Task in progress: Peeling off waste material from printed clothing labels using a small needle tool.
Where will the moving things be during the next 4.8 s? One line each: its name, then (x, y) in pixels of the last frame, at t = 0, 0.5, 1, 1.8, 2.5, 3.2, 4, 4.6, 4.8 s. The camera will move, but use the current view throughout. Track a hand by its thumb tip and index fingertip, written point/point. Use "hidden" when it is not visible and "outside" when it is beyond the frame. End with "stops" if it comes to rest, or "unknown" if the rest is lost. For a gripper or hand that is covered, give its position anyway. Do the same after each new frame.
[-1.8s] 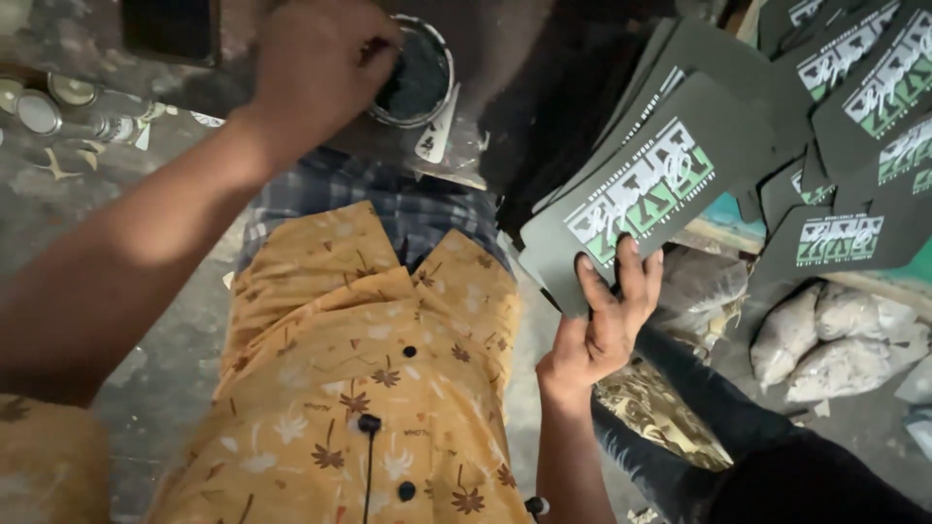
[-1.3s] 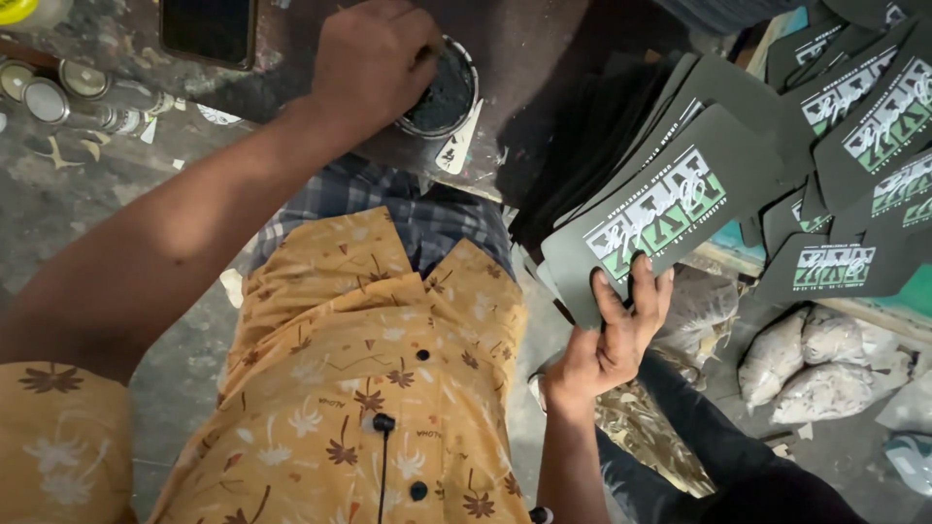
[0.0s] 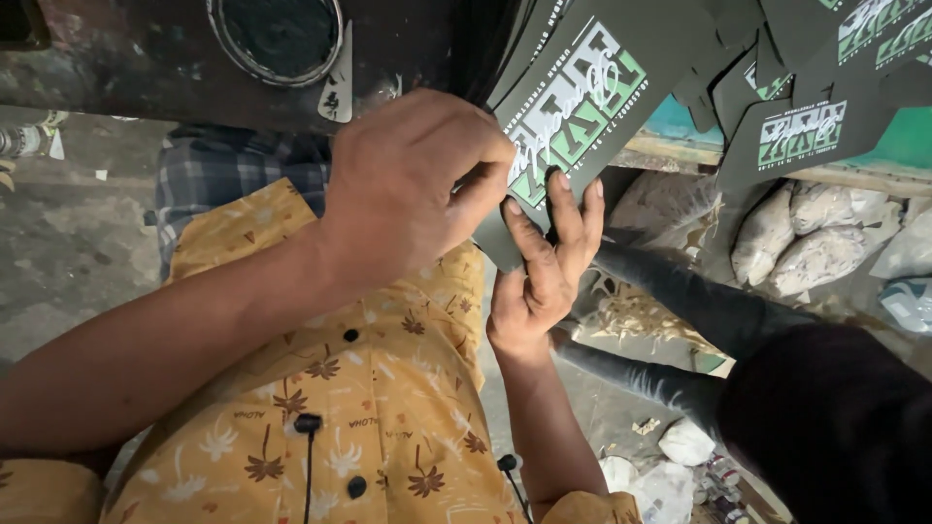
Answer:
small needle tool: (508, 172) (509, 173) (511, 168) (512, 147) (511, 146) (432, 112) (344, 73) (510, 141) (516, 139)
left hand: (502, 164)/(493, 157) (502, 166)/(493, 164) (506, 159)/(497, 156) (495, 146)/(486, 149) (494, 142)/(482, 147) unknown

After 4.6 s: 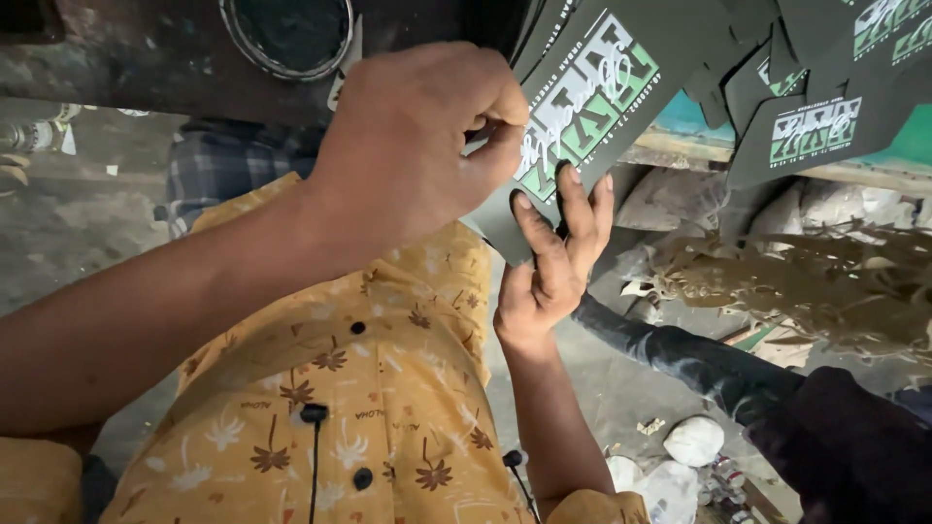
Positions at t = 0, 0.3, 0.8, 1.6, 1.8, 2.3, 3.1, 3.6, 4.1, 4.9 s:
small needle tool: (521, 128) (526, 127) (482, 131) (434, 177) (458, 219) (425, 218) (406, 216) (362, 194) (284, 41) (324, 34)
dark label with green-white print: (585, 105) (585, 105) (585, 105) (585, 105) (585, 105) (585, 105) (613, 105) outside stops
dark label with green-white print: hidden hidden hidden hidden hidden hidden hidden (571, 63) (571, 63) (571, 84)
left hand: (508, 134)/(492, 130) (508, 129)/(494, 126) (512, 123)/(497, 119) (453, 177)/(448, 169) (444, 224)/(441, 213) (413, 228)/(406, 215) (392, 219)/(387, 210) (354, 180)/(345, 169) (287, 38)/(275, 29) (322, 44)/(314, 34)
right hand: (530, 253)/(517, 201) (529, 256)/(517, 199) (529, 256)/(519, 200) (576, 261)/(564, 198) (560, 199)/(575, 134) (568, 183)/(579, 140) (663, 113)/(760, 28) (761, 105)/(831, 78) (529, 248)/(564, 190) (602, 248)/(613, 229)

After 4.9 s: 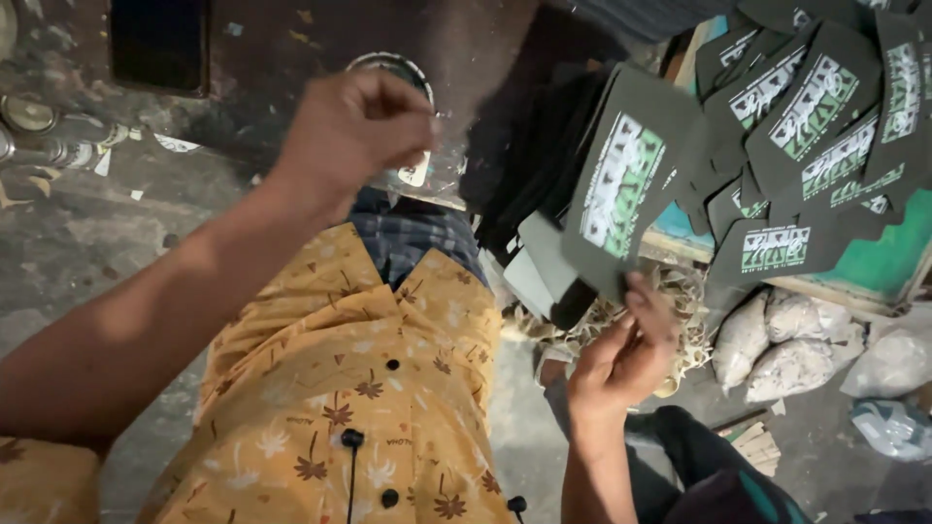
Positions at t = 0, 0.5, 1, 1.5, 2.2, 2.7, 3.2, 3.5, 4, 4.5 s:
small needle tool: (434, 116) (561, 198) (598, 200) (592, 200) stops
dark label with green-white print: (622, 185) (613, 202) stops
left hand: (431, 123)/(425, 115) (558, 201)/(545, 195) (587, 200)/(589, 195) (584, 197)/(581, 195) (582, 196)/(576, 193) stops
right hand: (626, 311)/(636, 297) (568, 319)/(571, 296) (557, 317)/(550, 301) stops

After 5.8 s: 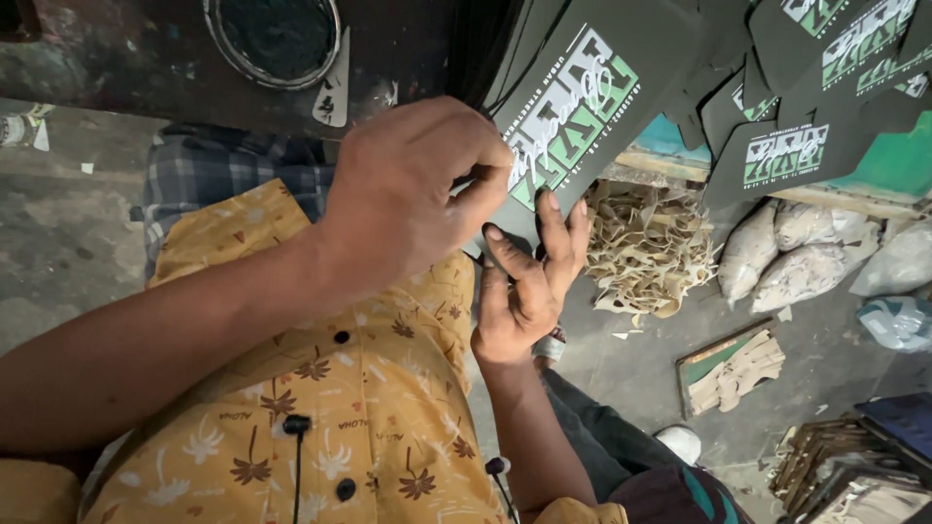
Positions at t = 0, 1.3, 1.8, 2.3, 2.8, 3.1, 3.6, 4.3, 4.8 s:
small needle tool: (510, 169) (420, 96) (291, 40) (331, 48) (518, 176) (519, 168) (520, 175) (516, 161) (526, 153)
left hand: (508, 166)/(495, 162) (412, 90)/(400, 88) (277, 43)/(270, 36) (323, 57)/(314, 52) (517, 175)/(502, 172) (523, 167)/(504, 168) (517, 172)/(502, 171) (510, 163)/(502, 162) (506, 156)/(497, 156)

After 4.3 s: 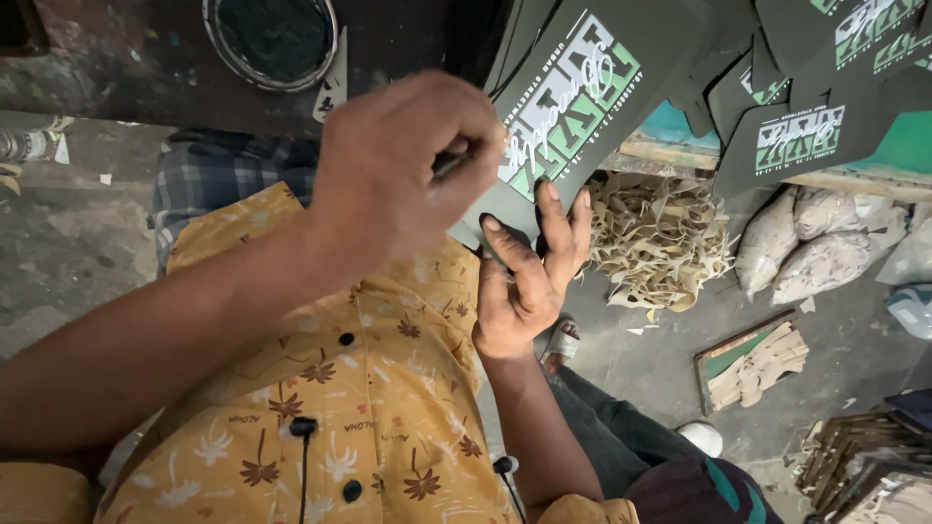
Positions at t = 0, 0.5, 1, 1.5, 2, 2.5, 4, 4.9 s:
small needle tool: (501, 143) (511, 133) (510, 135) (510, 134) (536, 103) (552, 95) (609, 101) (233, 19)
left hand: (496, 145)/(486, 143) (492, 137)/(480, 138) (501, 137)/(481, 137) (499, 137)/(481, 139) (527, 102)/(512, 92) (541, 103)/(525, 96) (594, 99)/(582, 95) (220, 30)/(204, 21)
right hand: (490, 246)/(486, 228) (493, 244)/(488, 225) (492, 248)/(487, 227) (493, 248)/(486, 228) (492, 265)/(488, 253) (493, 284)/(490, 272) (485, 277)/(486, 276) (491, 282)/(485, 286)

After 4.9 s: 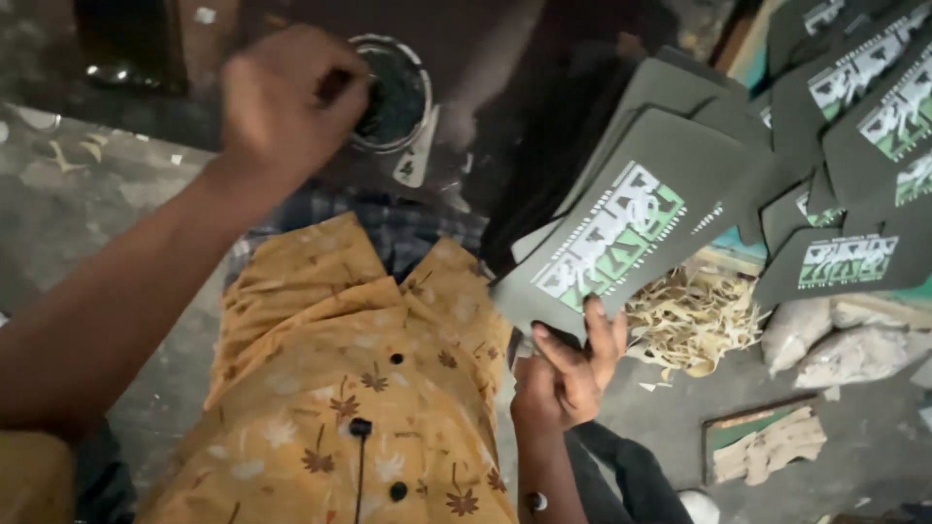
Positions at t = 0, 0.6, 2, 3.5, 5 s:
small needle tool: (370, 80) (378, 107) (679, 188) (506, 166) (480, 147)
left hand: (357, 86)/(348, 79) (377, 106)/(369, 101) (662, 182)/(654, 182) (491, 158)/(482, 151) (469, 140)/(458, 133)
right hand: (533, 331)/(529, 333) (536, 323)/(530, 321) (523, 324)/(524, 318) outside (548, 311)/(552, 295)

